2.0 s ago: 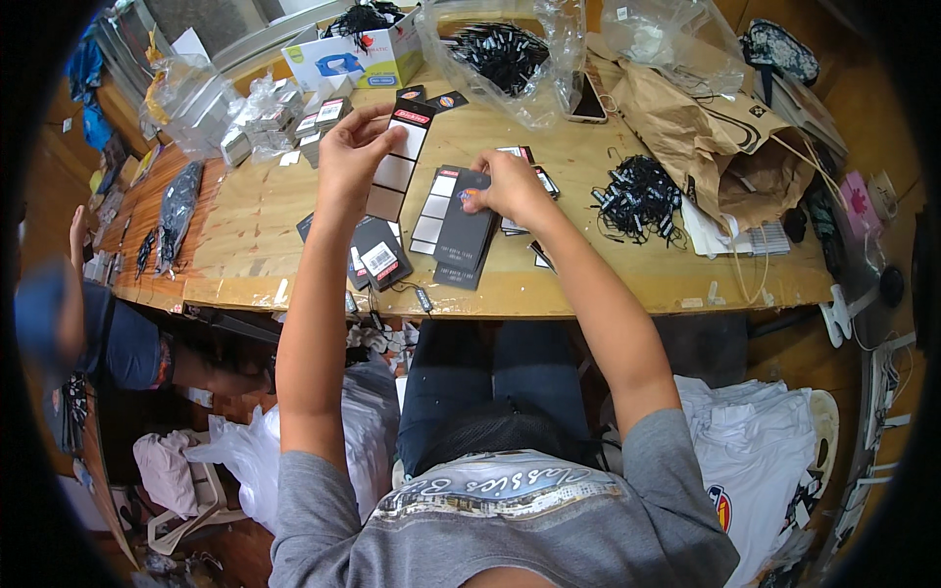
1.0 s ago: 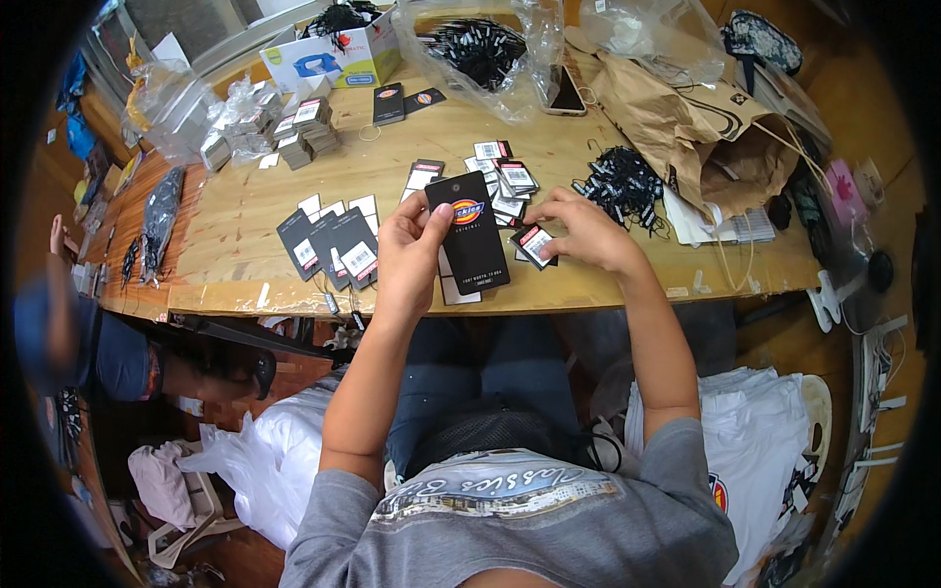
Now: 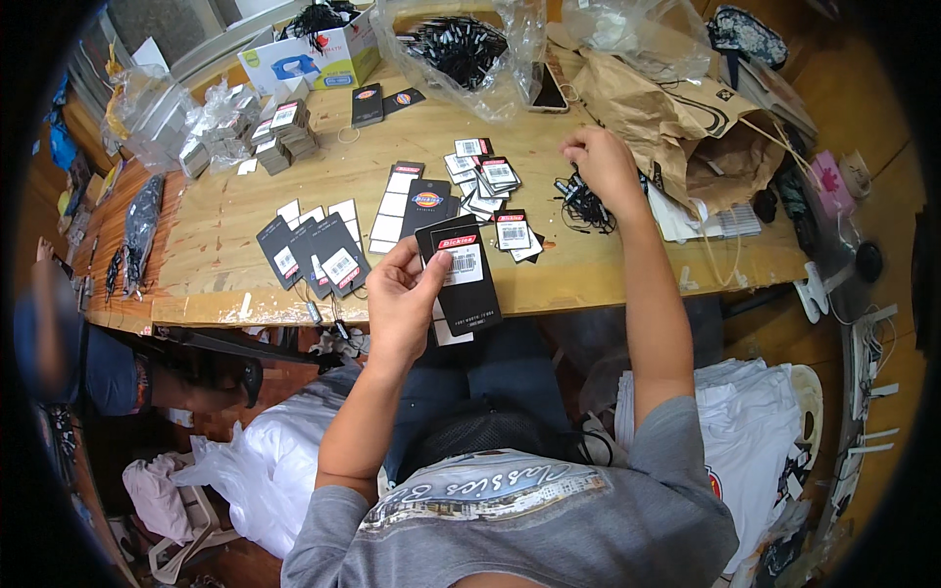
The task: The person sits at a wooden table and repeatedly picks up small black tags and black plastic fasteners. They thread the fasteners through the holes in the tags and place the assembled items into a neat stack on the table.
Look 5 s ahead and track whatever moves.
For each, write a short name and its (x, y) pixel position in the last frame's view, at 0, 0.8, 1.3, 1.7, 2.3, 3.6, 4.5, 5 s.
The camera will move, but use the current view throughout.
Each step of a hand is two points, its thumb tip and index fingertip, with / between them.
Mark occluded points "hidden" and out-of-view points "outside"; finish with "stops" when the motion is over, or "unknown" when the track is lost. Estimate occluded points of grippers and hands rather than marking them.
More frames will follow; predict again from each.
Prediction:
long white paneled tag: (444, 316) (482, 263) (433, 299) (452, 342) hidden (450, 286) (465, 285) (433, 292)
black Dickies logo tag: (460, 276) (523, 227) (463, 272) (487, 318) (419, 282) (456, 281) (475, 275) (464, 287)
small barcode tag: (460, 257) (532, 199) (467, 248) (494, 304) (462, 267) (480, 258) (490, 269) (474, 283)
black string fastener: (573, 165) (536, 156) (538, 195) (526, 234) (483, 301) (474, 310) hidden hidden
left hand: (447, 255)/(447, 238) (519, 191)/(526, 182) (451, 238)/(462, 229) (475, 294)/(481, 277) (445, 276)/(404, 258) (456, 294)/(445, 268) (450, 311)/(466, 283) (427, 291)/(427, 260)
right hand: (566, 152)/(569, 147) (533, 161)/(525, 158) (585, 166)/(580, 163) (609, 154)/(593, 156) (480, 271)/(488, 266) (479, 272)/(487, 267) (487, 289)/(503, 284) (477, 292)/(492, 285)

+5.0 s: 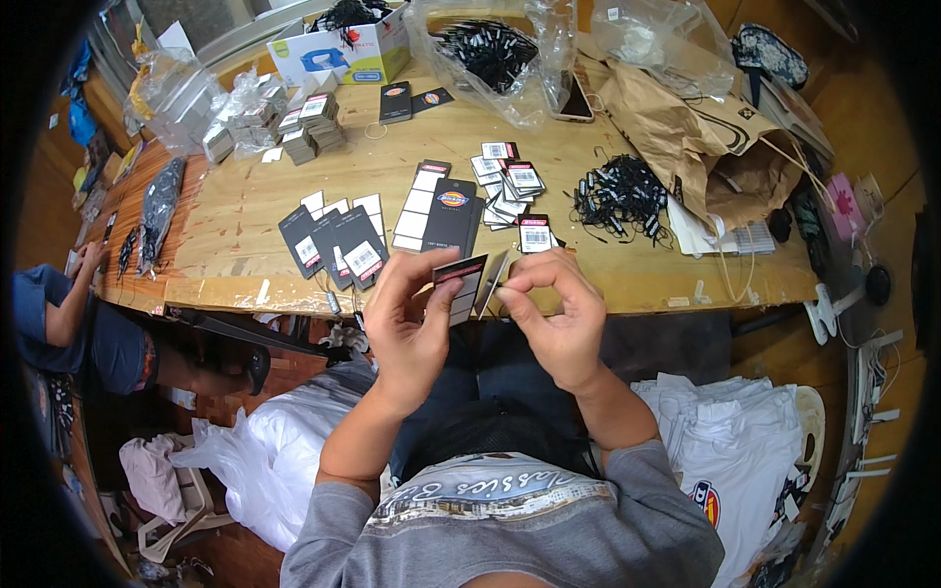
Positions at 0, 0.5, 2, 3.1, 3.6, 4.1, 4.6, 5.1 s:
long white paneled tag: (460, 288) (488, 285) hidden (517, 407) (469, 419) hidden hidden hidden
black Dickies logo tag: (491, 285) (492, 281) hidden (530, 376) (476, 382) hidden hidden hidden
small barcode tag: (500, 282) (496, 276) hidden (523, 353) (482, 364) hidden hidden hidden
black string fastener: hidden hidden (522, 298) (505, 300) (493, 312) hidden hidden hidden
long white paneled tag: hidden hidden hidden (418, 208) (418, 208) (418, 208) (419, 208) (420, 181)
black Dickies logo tag: (448, 219) (448, 219) (448, 219) (448, 219) (448, 219) (448, 219) (451, 220) (464, 192)
left hand: (454, 287)/(456, 256) (471, 300)/(478, 282) (496, 306)/(499, 277) (513, 349)/(517, 332) (479, 368)/(485, 335) (306, 238)/(338, 225) (420, 212)/(442, 155) (425, 160)/(417, 128)
right hand: (503, 291)/(518, 285) (497, 294)/(516, 289) (539, 293)/(539, 289) (501, 279)/(514, 274) (491, 292)/(500, 284) (388, 335)/(386, 332) (476, 209)/(483, 174) (471, 168)/(473, 146)

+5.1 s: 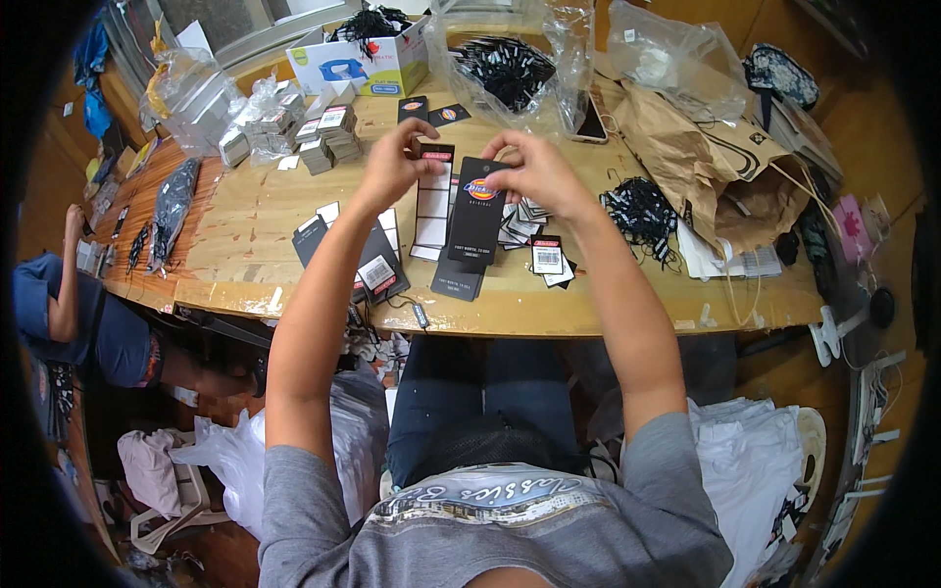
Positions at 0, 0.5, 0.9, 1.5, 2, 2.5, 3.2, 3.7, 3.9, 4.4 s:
long white paneled tag: (434, 198) (453, 206) (453, 302) (483, 346) (485, 351) (544, 355) (475, 381) (461, 391) (476, 375) (488, 378)
black Dickies logo tag: (476, 212) (490, 203) (472, 252) (490, 297) (492, 301) (569, 304) (495, 334) (482, 349) (473, 324) (477, 293)
small barcode tag: (547, 256) (547, 256) (544, 254) (499, 288) (503, 289) (584, 291) (506, 329) (493, 344) (481, 307) (488, 273)
black string fastener: hidden hidden hidden hidden (602, 158) (564, 202) (556, 240) (544, 265) (584, 261) (575, 266)
left hand: (439, 177)/(432, 144) (459, 151)/(454, 147) (468, 208)/(464, 203) (487, 264)/(476, 256) (485, 262)/(484, 253) (572, 261)/(574, 249) (491, 300)/(499, 283) (476, 313)/(479, 300) (461, 284)/(465, 274) (482, 287)/(479, 257)
right hand: (484, 187)/(487, 165) (504, 167)/(512, 152) (549, 253)/(561, 233) (580, 199)/(575, 197) (604, 169)/(608, 163) (584, 205)/(573, 196) (603, 202)/(594, 207) (684, 197)/(669, 195) (698, 216)/(680, 210) (510, 296)/(512, 285)

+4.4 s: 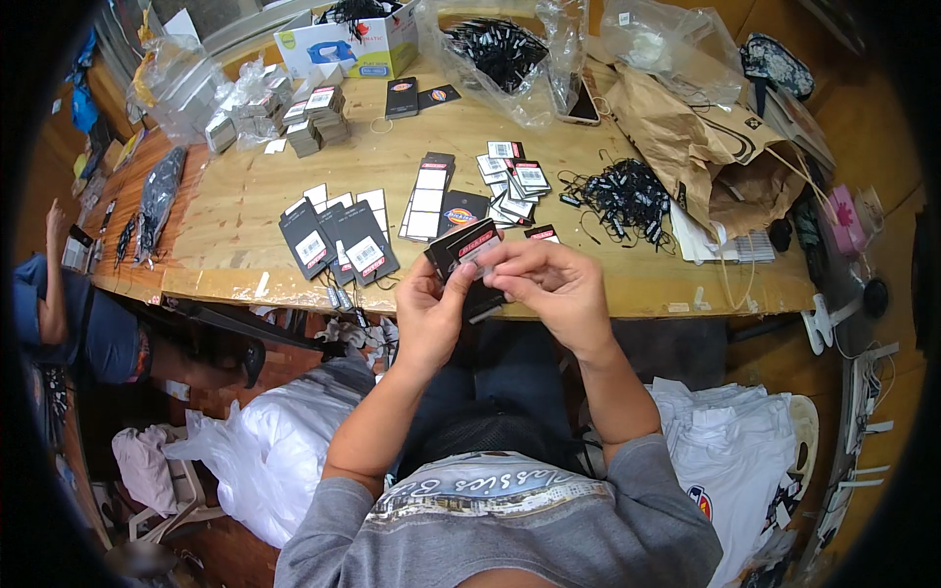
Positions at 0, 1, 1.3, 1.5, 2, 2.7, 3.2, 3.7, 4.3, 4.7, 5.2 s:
long white paneled tag: (481, 359) (506, 365) (461, 288) (466, 288) (481, 289) (479, 287) (482, 277) (511, 286) (487, 331) (425, 302) (469, 304)
black Dickies logo tag: (469, 272) (506, 310) (471, 278) (461, 272) (489, 284) (497, 276) (499, 296) (515, 283) (493, 326) (456, 291) (482, 301)
small barcode tag: (481, 251) (521, 283) (494, 253) (502, 250) (523, 254) (521, 262) (530, 265) (526, 272) (510, 296) (519, 298) (508, 304)
black string fastener: (571, 244) (553, 255) (558, 265) (538, 297) (519, 303) (508, 311) (519, 308) (515, 309) (505, 296) (499, 287) (552, 296)
left hand: (475, 267)/(471, 235) (504, 286)/(506, 258) (481, 260)/(470, 237) (486, 259)/(471, 237) (495, 280)/(501, 257) (486, 288)/(485, 265) (464, 274)/(482, 251) (487, 296)/(504, 276) (495, 298)/(495, 290) (411, 263)/(406, 262) (410, 266)/(417, 262)
right hand: (503, 275)/(506, 263) (579, 234)/(577, 230) (565, 240)/(560, 227) (536, 257)/(540, 246) (526, 261)/(535, 258) (520, 279)/(537, 275) (527, 279)/(544, 276) (522, 288)/(539, 283) (513, 301)/(526, 292) (535, 304)/(529, 291) (558, 298)/(557, 278)

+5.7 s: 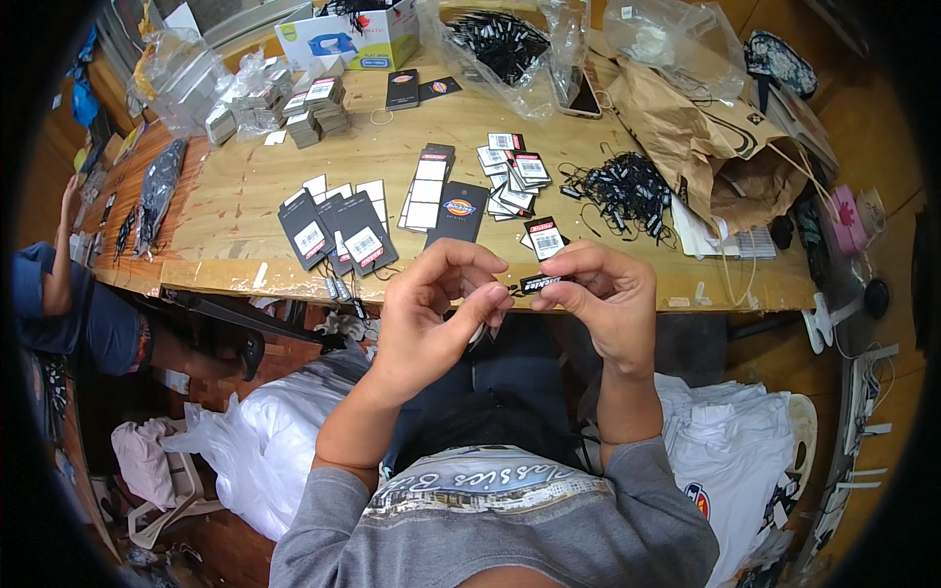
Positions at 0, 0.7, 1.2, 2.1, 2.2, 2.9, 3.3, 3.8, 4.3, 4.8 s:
long white paneled tag: (479, 332) (492, 321) (488, 407) hidden hidden hidden hidden hidden hidden hidden
black Dickies logo tag: (490, 326) (505, 318) (503, 370) (274, 237) stops
small barcode tag: hidden hidden (504, 345) hidden hidden hidden hidden (281, 248) stops
black string fastener: (535, 284) (556, 292) (506, 299) hidden hidden hidden hidden hidden hidden hidden
long white paneled tag: (428, 190) (428, 190) (428, 190) (428, 190) (428, 190) (420, 155) (377, 150) (454, 252) (502, 267) (464, 270)
black Dickies logo tag: (457, 218) (457, 218) (457, 218) (457, 218) (457, 218) (452, 214) (462, 178) (485, 227) (531, 232) (493, 246)
small barcode tag: (544, 237) (544, 237) (544, 237) (544, 237) (544, 237) (544, 237) (544, 237) (548, 236) (532, 200) (488, 216)
left hand: (499, 287)/(498, 265) (516, 355)/(503, 256) (504, 338)/(515, 327) (341, 204)/(353, 178) (397, 198)/(405, 157) (407, 131)/(407, 111) (390, 105)/(384, 94) (455, 190)/(454, 176) (512, 193)/(511, 182) (482, 213)/(481, 194)
right hand: (551, 289)/(547, 265) (564, 298)/(568, 279) (508, 281)/(510, 275) (432, 259)/(439, 233) (464, 230)/(476, 197) (459, 200)/(463, 170) (470, 142)/(474, 126) (552, 237)/(558, 210) (531, 180)/(541, 169) (587, 157)/(583, 160)

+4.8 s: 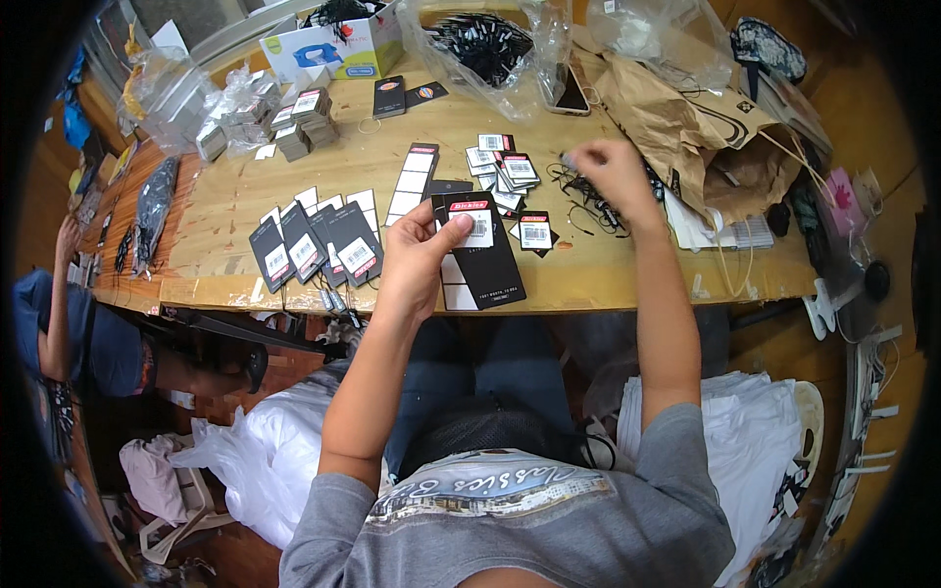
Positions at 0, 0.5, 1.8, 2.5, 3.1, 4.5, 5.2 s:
long white paneled tag: (454, 276) (478, 273) (474, 323) (452, 311) (440, 264) (450, 262) (481, 259)
black Dickies logo tag: (481, 251) (518, 250) (498, 289) (464, 270) (451, 254) (470, 251) (491, 247)
small barcode tag: (470, 223) (517, 222) (470, 258) (463, 241) (468, 237) (490, 239) (498, 237)
black string fastener: (568, 165) (510, 178) (550, 220) (492, 322) (492, 289) (515, 297) (522, 297)
left hand: (471, 218)/(469, 199) (519, 220)/(521, 200) (470, 251)/(482, 231) (467, 247)/(459, 229) (468, 254)/(456, 235) (462, 266)/(457, 237) (457, 277)/(484, 241)
right hand: (575, 155)/(571, 158) (533, 188)/(528, 192) (646, 179)/(635, 179) (505, 242)/(498, 228) (494, 239)/(495, 231) (499, 251)/(511, 248) (507, 243)/(519, 241)

